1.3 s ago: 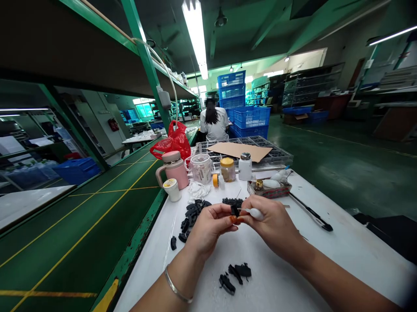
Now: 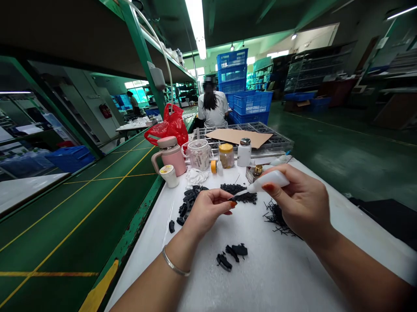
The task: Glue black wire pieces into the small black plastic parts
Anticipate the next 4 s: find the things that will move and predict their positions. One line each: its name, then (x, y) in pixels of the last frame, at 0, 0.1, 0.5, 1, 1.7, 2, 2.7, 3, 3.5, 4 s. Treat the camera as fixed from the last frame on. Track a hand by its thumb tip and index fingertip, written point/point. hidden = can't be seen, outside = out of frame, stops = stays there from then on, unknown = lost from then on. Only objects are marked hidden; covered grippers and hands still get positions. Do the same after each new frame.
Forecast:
white glue squeeze bottle: (270, 180) (270, 181) (270, 181) (270, 181) (270, 182) (272, 180) (252, 192) (254, 192) (257, 209) (257, 201)
small black plastic part: hidden hidden hidden hidden hidden hidden (232, 193) (232, 193) (238, 204) (240, 201)
left hand: (240, 203)/(237, 201) (241, 204)/(237, 201) (240, 205)/(237, 201) (240, 205)/(237, 202) (239, 205)/(237, 202) (239, 205)/(236, 201) (233, 197)/(224, 184) (233, 197)/(224, 182) (236, 202)/(233, 183) (230, 195)/(225, 182)
right hand: (261, 181)/(263, 181) (261, 181)/(262, 181) (259, 182)/(261, 182) (258, 183)/(260, 183) (259, 182)/(262, 183) (262, 181)/(264, 182) (234, 196)/(238, 199) (235, 193)/(237, 198) (238, 200)/(240, 207) (239, 195)/(243, 202)

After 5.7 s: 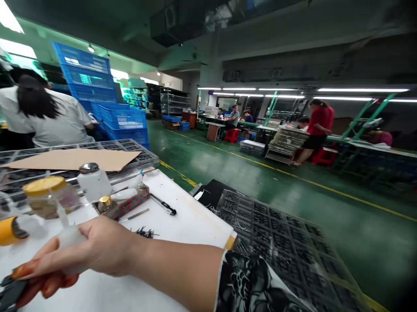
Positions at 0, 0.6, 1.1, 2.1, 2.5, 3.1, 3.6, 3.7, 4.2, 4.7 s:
white glue squeeze bottle: hidden hidden (73, 235) (20, 304) (16, 307) (24, 298) outside outside (33, 306) (31, 311)
small black plastic part: hidden hidden (17, 285) outside outside outside outside outside outside outside

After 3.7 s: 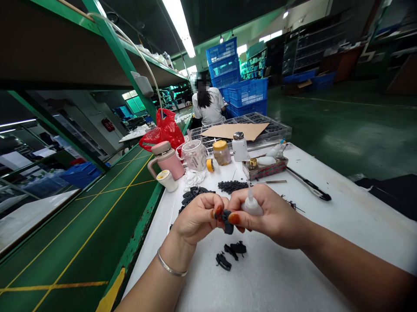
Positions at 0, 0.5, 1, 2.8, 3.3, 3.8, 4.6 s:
white glue squeeze bottle: (251, 206) (252, 208) (253, 210) hidden hidden hidden (245, 212)
small black plastic part: (227, 222) (226, 221) (226, 216) hidden hidden (225, 199) (227, 207)
right hand: (228, 227)/(236, 226) (228, 222)/(236, 228) (229, 217)/(235, 222) unknown

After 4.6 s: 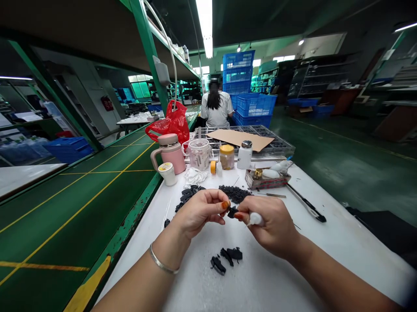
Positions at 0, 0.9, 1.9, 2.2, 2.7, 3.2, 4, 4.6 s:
white glue squeeze bottle: (255, 219) (258, 202) (261, 232) (259, 231) (241, 220) (264, 198) (262, 207) (263, 190)
small black plastic part: (233, 211) (235, 195) (235, 213) (236, 213) (232, 228) (237, 231) stops
left hand: (233, 205)/(228, 206) (237, 201)/(232, 191) (239, 212)/(229, 198) (239, 212)/(230, 199) (209, 180)/(201, 172) (211, 186)/(209, 184) (216, 195)/(219, 197) (226, 192)/(225, 187)
right hand: (240, 215)/(244, 221) (235, 201)/(237, 208) (238, 220)/(244, 224) (239, 219)/(243, 222) (237, 230)/(241, 229) (265, 207)/(262, 210) (272, 216)/(266, 218) (261, 201)/(252, 197)

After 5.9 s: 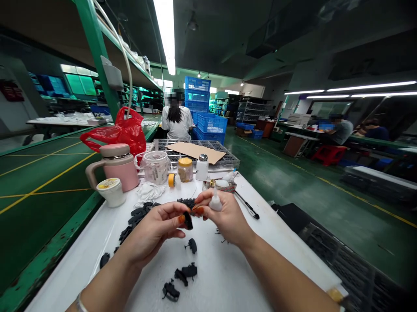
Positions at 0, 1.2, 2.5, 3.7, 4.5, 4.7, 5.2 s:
white glue squeeze bottle: (216, 204) (203, 223) (204, 211) (210, 210) (211, 205) stops
small black plastic part: (188, 220) (186, 218) (187, 220) (191, 213) (192, 211) (191, 214) (192, 210)
left hand: (189, 217)/(190, 213) (189, 216)/(189, 211) (190, 218)/(190, 214) (181, 212)/(188, 208) (186, 218)/(187, 218) (187, 218)/(187, 218) (193, 213)/(193, 210)
right hand: (198, 209)/(197, 204) (201, 222)/(194, 225) (189, 224)/(195, 224) (195, 209)/(200, 216) (192, 207)/(199, 214) (190, 210)/(197, 216) (191, 207)/(196, 213)

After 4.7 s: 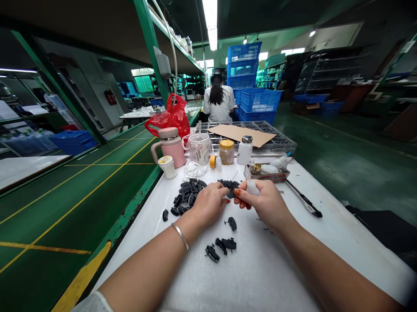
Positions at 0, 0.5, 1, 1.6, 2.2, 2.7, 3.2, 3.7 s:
white glue squeeze bottle: (252, 188) (252, 188) (252, 176) (270, 171) stops
left hand: (226, 197)/(227, 197) (234, 193)/(233, 191) (222, 187)/(224, 185) stops
right hand: (231, 189)/(238, 197) (232, 187)/(237, 194) (251, 174)/(252, 171) (262, 169)/(265, 170) stops

